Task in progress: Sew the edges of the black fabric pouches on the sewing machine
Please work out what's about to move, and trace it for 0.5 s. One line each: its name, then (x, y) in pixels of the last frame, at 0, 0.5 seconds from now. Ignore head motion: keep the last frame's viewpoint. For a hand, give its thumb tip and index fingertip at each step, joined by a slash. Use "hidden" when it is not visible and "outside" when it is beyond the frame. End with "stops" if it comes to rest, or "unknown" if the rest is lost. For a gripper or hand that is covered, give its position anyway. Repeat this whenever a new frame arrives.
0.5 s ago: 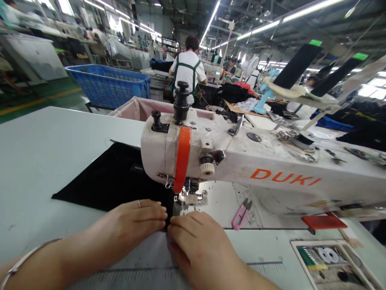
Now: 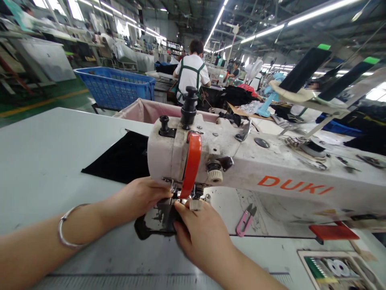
right hand: (178, 223)/(176, 214) (187, 214)/(180, 215)

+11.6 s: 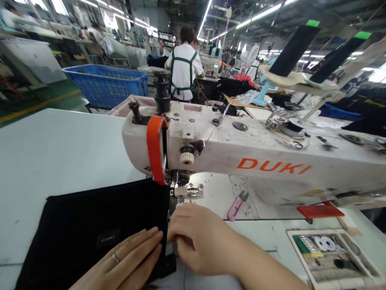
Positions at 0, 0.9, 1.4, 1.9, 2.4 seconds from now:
black fabric zipper pouch: (96, 234) (113, 180) (108, 182) (111, 175) (114, 170)
left hand: (150, 279)/(163, 244) (154, 205)/(168, 196) (159, 204)/(165, 203) (163, 192)/(168, 195) (163, 186)/(167, 191)
right hand: (176, 241)/(168, 248) (182, 208)/(168, 202) (174, 207)/(174, 210) (177, 201)/(170, 204) (180, 199)/(172, 198)

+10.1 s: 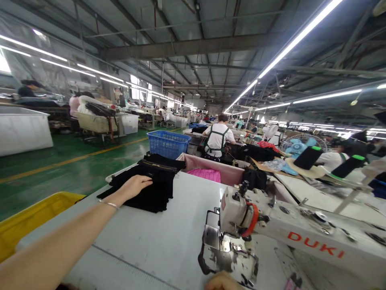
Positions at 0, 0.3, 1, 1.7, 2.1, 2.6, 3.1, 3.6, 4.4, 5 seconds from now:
black fabric zipper pouch: (152, 182) (164, 212) outside outside outside (176, 246) (176, 249) (179, 248) (180, 245) (183, 244)
left hand: (156, 182)/(155, 178) (171, 231)/(175, 223) (178, 277)/(181, 275) outside (189, 282)/(182, 285) (218, 227)/(216, 220) (202, 250)/(214, 250) (204, 250)/(216, 248) outside/(216, 284) (199, 278)/(207, 264)

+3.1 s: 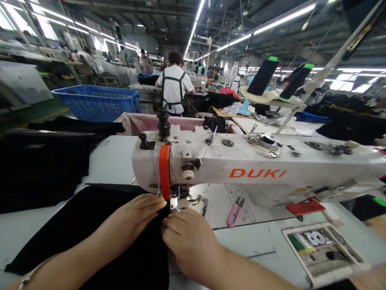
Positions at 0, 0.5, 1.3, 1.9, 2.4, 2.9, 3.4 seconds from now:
black fabric zipper pouch: (96, 238) (101, 234) (103, 230) (101, 230) (99, 233) (104, 221) (109, 217)
left hand: (148, 215)/(165, 208) (151, 214)/(166, 205) (134, 283)/(159, 245) (134, 253)/(148, 231) (137, 278)/(169, 253) (138, 259)/(172, 240) (137, 269)/(166, 264)
right hand: (166, 236)/(162, 241) (167, 236)/(163, 242) (202, 230)/(181, 222) (163, 286)/(168, 280) (162, 282)/outside (162, 270)/(167, 277) (169, 273)/(162, 280)

